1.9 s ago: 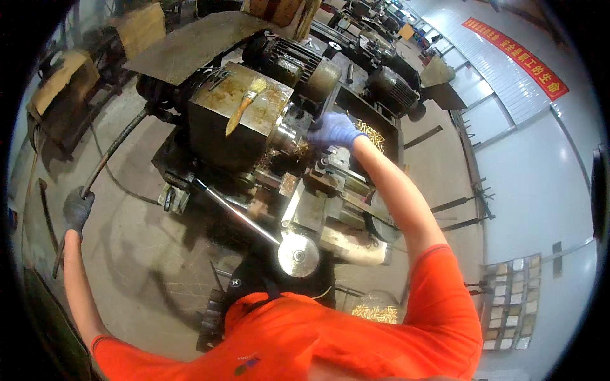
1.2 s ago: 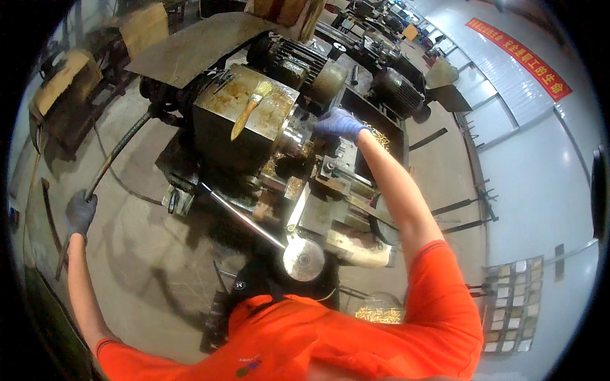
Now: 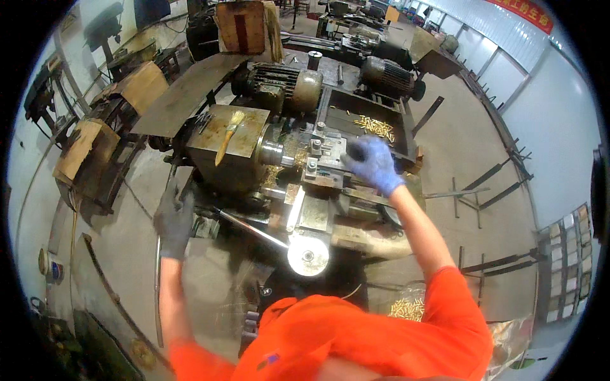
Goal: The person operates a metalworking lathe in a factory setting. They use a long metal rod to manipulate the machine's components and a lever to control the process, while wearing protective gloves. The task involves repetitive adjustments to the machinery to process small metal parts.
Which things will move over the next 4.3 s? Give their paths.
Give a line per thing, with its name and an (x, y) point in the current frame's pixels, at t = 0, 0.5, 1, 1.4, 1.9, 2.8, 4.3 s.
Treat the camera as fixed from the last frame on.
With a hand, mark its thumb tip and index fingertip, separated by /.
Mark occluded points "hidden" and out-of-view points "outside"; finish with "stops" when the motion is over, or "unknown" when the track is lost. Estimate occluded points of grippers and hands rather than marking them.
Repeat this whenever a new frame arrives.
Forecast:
wooden-handled paintbrush: (229, 136) (265, 144) (282, 150) (295, 125) (293, 127) hidden (229, 134)
left hand: (187, 197)/(175, 180) (257, 159)/(256, 146) (287, 159)/(283, 158) (295, 126)/(290, 127) (293, 124)/(287, 123) (193, 137)/(191, 124) (338, 249)/(331, 249)
right hand: (344, 159)/(350, 144) (373, 259)/(378, 255) (382, 258)/(386, 256) (387, 261)/(391, 259) (392, 267)/(396, 264) (406, 303)/(409, 306) (341, 261)/(344, 258)

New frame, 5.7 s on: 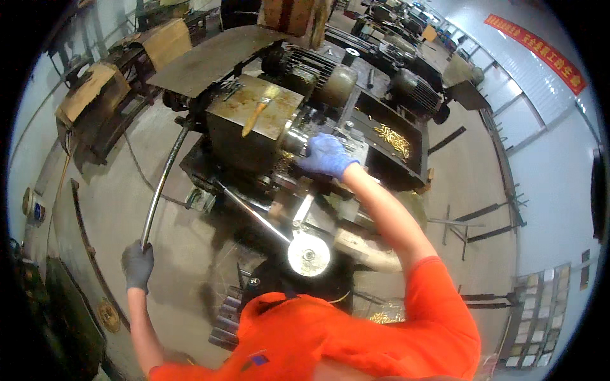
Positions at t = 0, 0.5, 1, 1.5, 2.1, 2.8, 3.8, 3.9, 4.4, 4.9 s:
long bent metal rod: (152, 210) (120, 182) (126, 191) stops
chrome lever with black grip: (252, 212) (252, 212) (252, 212) (252, 212) (252, 212) (252, 212) (252, 212) (242, 216) (226, 258) (221, 256)
steel lever on round disc: (457, 223) (457, 223) (417, 251) (446, 224) (438, 281) (423, 297) (429, 266) (435, 262) (442, 269) (431, 290)
steel lathe tool carriage: (347, 155) (347, 155) (339, 167) (333, 167) (309, 163) (315, 157) (302, 155) (305, 157) (309, 176) (299, 175)
left hand: (148, 247)/(142, 245) (112, 201)/(110, 195) (185, 200)/(182, 192) (214, 170)/(212, 169) (207, 163)/(205, 164) (210, 161)/(207, 162) (211, 170)/(208, 171) (210, 175)/(205, 175) (183, 242)/(183, 246) (178, 237)/(177, 240)
right hand: (296, 159)/(315, 153) (299, 159)/(316, 156) (411, 245)/(417, 246) (432, 232)/(438, 219) (447, 290)/(451, 291) (429, 324)/(434, 330) (434, 268)/(438, 268) (440, 256)/(443, 256) (456, 271)/(461, 272) (448, 301)/(451, 301)

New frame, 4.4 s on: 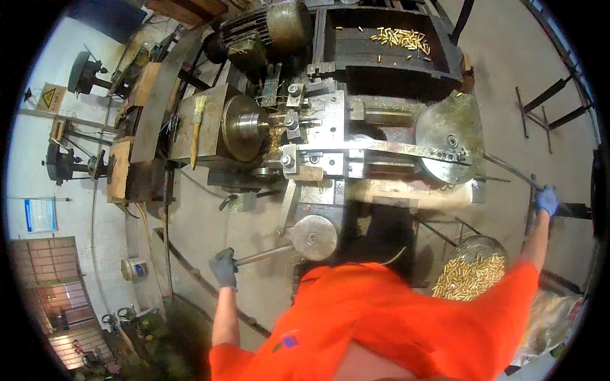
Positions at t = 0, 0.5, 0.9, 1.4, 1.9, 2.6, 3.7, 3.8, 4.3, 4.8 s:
chrome lever with black grip: (257, 256) (254, 255) (253, 254) (254, 256) (253, 259) (250, 260) (246, 263) stops
steel lever on round disc: (526, 179) (519, 207) (517, 211) (515, 212) (519, 211) (517, 213) (515, 219) (516, 220) (514, 221) (511, 224)
steel lathe tool carriage: (317, 133) (309, 136) (310, 133) (312, 129) (325, 127) (329, 123) stops
left hand: (231, 250)/(232, 253) (226, 247)/(227, 249) (225, 244)/(226, 245) (226, 245)/(228, 246) (251, 229)/(249, 227) stops
right hand: (539, 188)/(546, 188) (535, 228)/(539, 227) (529, 234)/(534, 236) (527, 234)/(532, 238) (529, 233)/(533, 240) (523, 237)/(530, 243) (519, 246)/(527, 250) (520, 249)/(527, 253) (517, 252)/(524, 256) (513, 257)/(522, 262)

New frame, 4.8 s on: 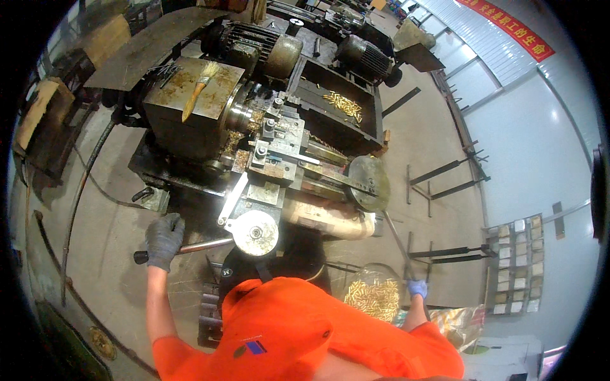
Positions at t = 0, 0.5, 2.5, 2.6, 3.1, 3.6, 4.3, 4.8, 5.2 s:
chrome lever with black grip: (187, 250) (188, 248) (189, 298) (188, 301) (191, 301) (215, 272) (224, 266) stops
steel lever on round disc: (404, 254) (403, 257) (414, 200) (414, 207) (413, 218) (407, 234) (406, 250) (406, 255) (406, 257)
steel lathe tool carriage: (279, 146) (281, 146) (258, 165) (252, 164) (249, 165) (256, 161) (261, 158) stops
left hand: (180, 222)/(177, 218) (180, 221)/(176, 218) (170, 303)/(174, 312) (172, 307)/(176, 317) (176, 310)/(180, 322) (214, 277)/(209, 274) (236, 269)/(230, 258) (236, 269)/(230, 261) (229, 270)/(226, 257)
right hand: (408, 279)/(416, 284) (406, 283)/(414, 287) (413, 197)/(417, 197) (414, 206)/(418, 207) (414, 214)/(419, 220) (409, 236)/(414, 240) (405, 253)/(409, 255) (417, 271)/(422, 276) (415, 275)/(420, 279)

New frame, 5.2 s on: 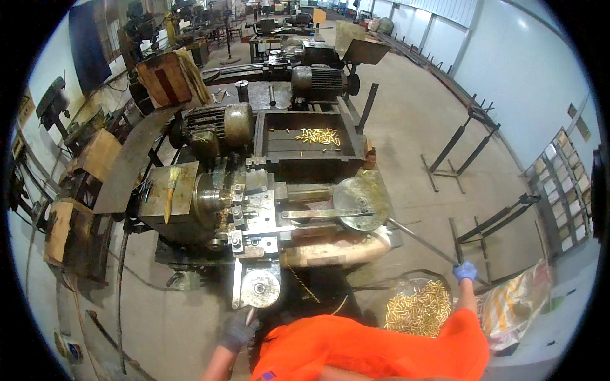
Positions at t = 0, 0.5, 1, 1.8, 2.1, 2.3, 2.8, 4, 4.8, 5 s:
chrome lever with black grip: (249, 319) (249, 318) (249, 318) (250, 319) (242, 329) (242, 339) (228, 327) (211, 275) stops
steel lever on round disc: (440, 251) (439, 256) (439, 260) (434, 271) (410, 244) (429, 221) (408, 174) (407, 238) (417, 184) (417, 184)
steel lathe tool carriage: (254, 220) (254, 220) (253, 220) (252, 222) (254, 220) (255, 221) (265, 216) (251, 199) (262, 194) (262, 194)
left hand: (256, 323)/(252, 313) (257, 322)/(253, 314) (258, 322)/(255, 312) (259, 324)/(256, 313) (244, 332)/(242, 333) (220, 356)/(225, 362) (189, 333)/(198, 342) (168, 247)/(168, 250) (183, 245)/(181, 245) (184, 248)/(183, 247)
right hand: (455, 266)/(463, 267) (455, 272)/(462, 273) (453, 276)/(461, 277) (441, 286)/(450, 287) (406, 245)/(413, 241) (416, 222)/(421, 217) (401, 182)/(406, 178) (404, 241)/(412, 238) (298, 290)/(298, 289) (301, 283)/(305, 282)

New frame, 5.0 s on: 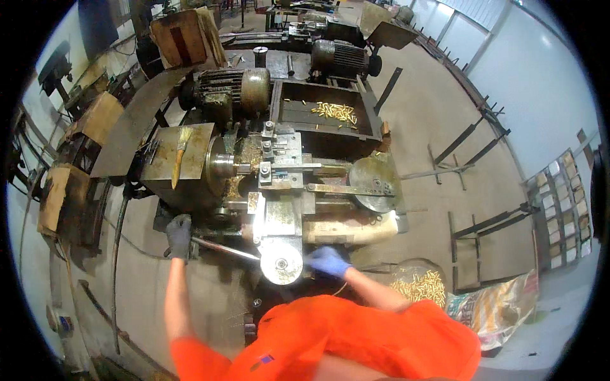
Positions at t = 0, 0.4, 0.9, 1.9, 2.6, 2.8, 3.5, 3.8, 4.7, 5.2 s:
long bent metal rod: (114, 269) (114, 269) (114, 269) (117, 254) (115, 260) (115, 258) (143, 260) (142, 260) (146, 281) (146, 281)
wooden-handled paintbrush: (179, 156) (179, 156) (179, 156) (179, 156) (179, 156) (179, 156) (179, 156) (179, 156) (184, 162) (245, 159)
left hand: (189, 216)/(188, 215) (171, 250)/(164, 245) (184, 252)/(179, 251) (127, 272)/(123, 271) (124, 275)/(122, 275) (123, 274)/(121, 274) (148, 275)/(143, 280) (151, 276)/(145, 279) (187, 177)/(182, 171) (241, 168)/(246, 163)
right hand: (310, 260)/(313, 259) (411, 255)/(418, 257) (401, 253)/(406, 254) (268, 151)/(272, 143) (246, 130)/(261, 126) (245, 119)/(251, 109) (235, 179)/(251, 167) (288, 147)/(302, 146) (354, 254)/(358, 248) (357, 253)/(362, 249)

